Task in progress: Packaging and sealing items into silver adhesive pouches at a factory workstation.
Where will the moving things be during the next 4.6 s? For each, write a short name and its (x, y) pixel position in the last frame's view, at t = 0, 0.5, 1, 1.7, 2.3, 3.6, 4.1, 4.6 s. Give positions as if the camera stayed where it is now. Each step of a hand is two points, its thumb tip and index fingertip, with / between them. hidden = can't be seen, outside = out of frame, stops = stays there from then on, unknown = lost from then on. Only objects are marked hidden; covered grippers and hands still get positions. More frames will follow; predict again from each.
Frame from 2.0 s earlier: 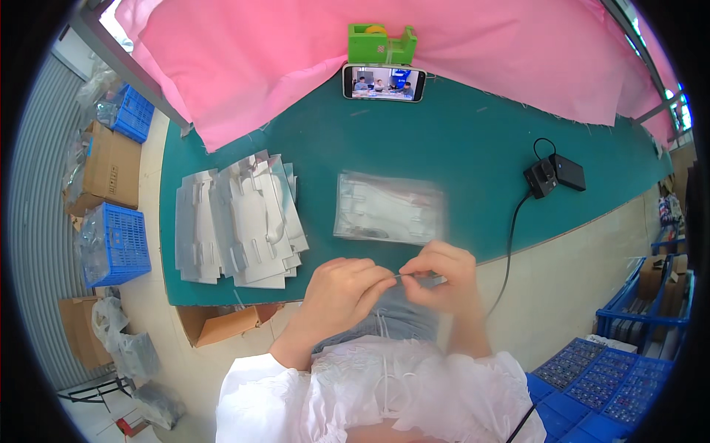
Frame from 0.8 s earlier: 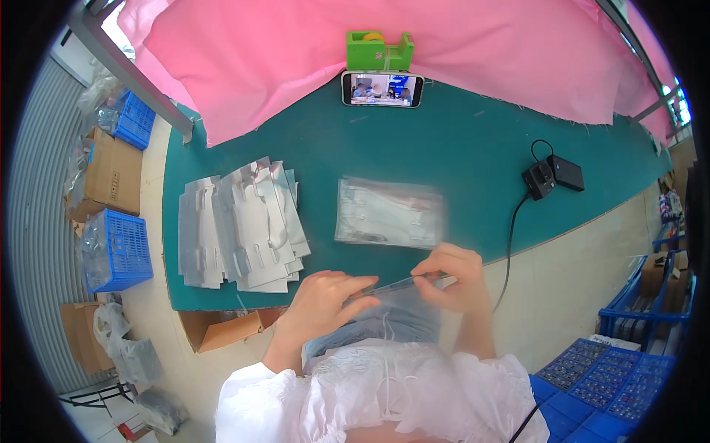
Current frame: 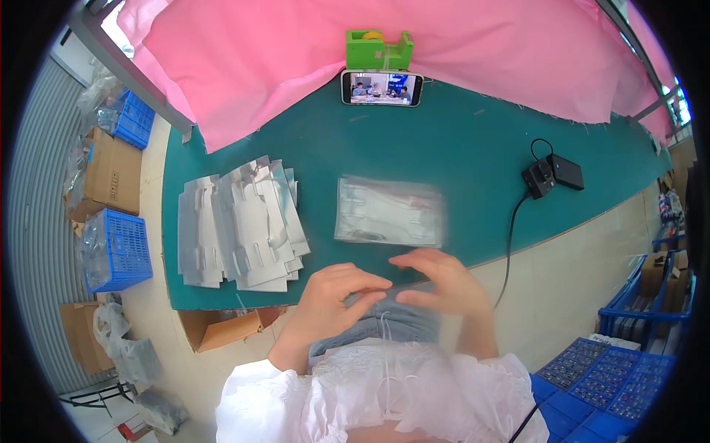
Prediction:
clear silver adhesive pouch: (388, 290) (381, 280) (375, 280) (379, 281) (391, 281) (409, 281) (413, 285) (414, 285)
left hand: (376, 294)/(385, 280) (387, 286)/(396, 255) (398, 283)/(405, 240) (400, 282)/(407, 261) (400, 285)/(404, 276) (396, 292)/(399, 283) (398, 302)/(399, 284) (392, 303)/(393, 287)
right hand: (398, 299)/(400, 270) (403, 284)/(416, 268) (412, 273)/(426, 238) (410, 279)/(411, 266) (418, 276)/(423, 267) (441, 269)/(444, 258) (453, 267)/(456, 258) (467, 264)/(469, 254)

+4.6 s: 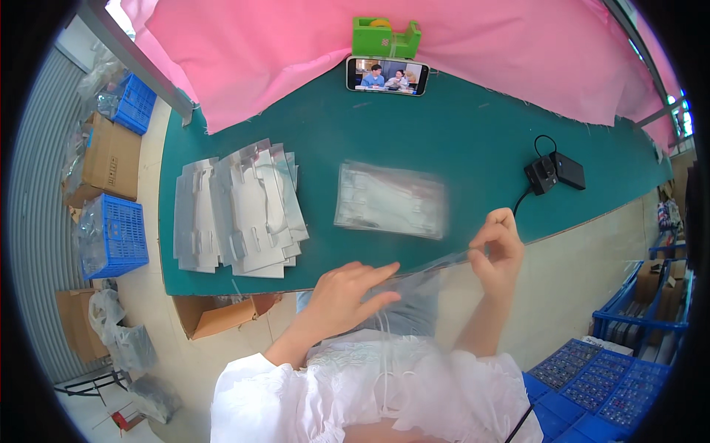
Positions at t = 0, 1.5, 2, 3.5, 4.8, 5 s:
clear silver adhesive pouch: (415, 275) (389, 273) (390, 273) (394, 278) (398, 268) (390, 272)
left hand: (392, 293)/(393, 276) (397, 287)/(417, 242) (407, 276)/(411, 229) (396, 281)/(396, 272) (373, 271)/(381, 250) (365, 263)/(372, 224)
right hand: (469, 256)/(472, 246) (407, 278)/(415, 265) (417, 270)/(413, 253) (416, 278)/(415, 270) (436, 264)/(431, 256) (417, 282)/(411, 267)

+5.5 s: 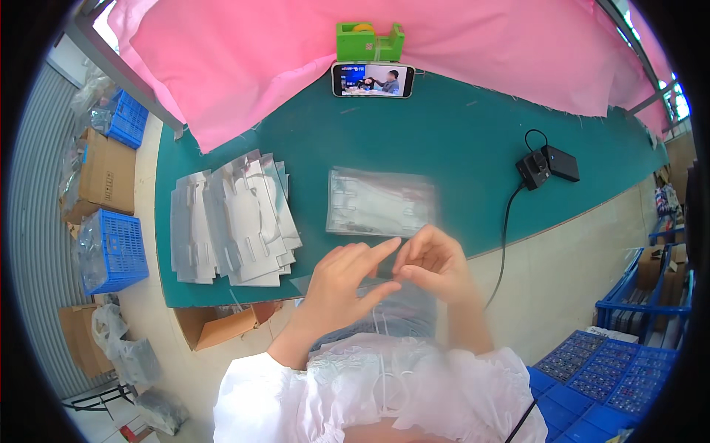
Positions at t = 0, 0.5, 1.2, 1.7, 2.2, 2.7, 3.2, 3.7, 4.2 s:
clear silver adhesive pouch: (372, 282) (368, 282) (379, 280) (387, 278) (401, 276) (403, 279) (407, 278) stops
left hand: (390, 282)/(400, 240) (390, 282)/(393, 247) (394, 285)/(400, 267) (401, 281)/(401, 271) (392, 278)/(398, 275) (394, 291)/(401, 283) (386, 283)/(396, 281) (386, 298)/(393, 290) (391, 296)/(394, 270)
right hand: (402, 272)/(412, 259) (400, 274)/(392, 261) (405, 275)/(402, 267) (409, 268)/(413, 262) (422, 267)/(424, 257) (428, 264)/(429, 256) (439, 261)/(440, 252) (447, 258)/(447, 250) (454, 256)/(457, 248)

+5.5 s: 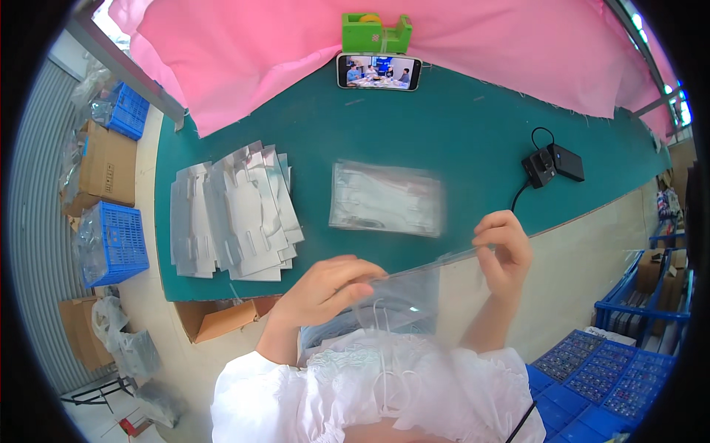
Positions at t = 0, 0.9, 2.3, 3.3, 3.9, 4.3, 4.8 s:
clear silver adhesive pouch: (422, 272) (395, 202) (389, 199) hidden hidden hidden hidden
stack of packed silver pouches: (387, 198) (387, 198) (389, 204) (398, 205) (399, 205) (401, 204) (416, 205)
left hand: (376, 289)/(385, 277) (359, 234)/(366, 227) (371, 219)/(373, 185) (368, 218)/(370, 177) (354, 205)/(358, 177) (357, 207)/(358, 179) (368, 226)/(370, 177)
right hand: (475, 251)/(477, 240) (429, 241)/(436, 235) (412, 195)/(416, 169) (441, 180)/(442, 177) (434, 182)/(432, 179) (434, 179)/(432, 176) (447, 173)/(442, 170)

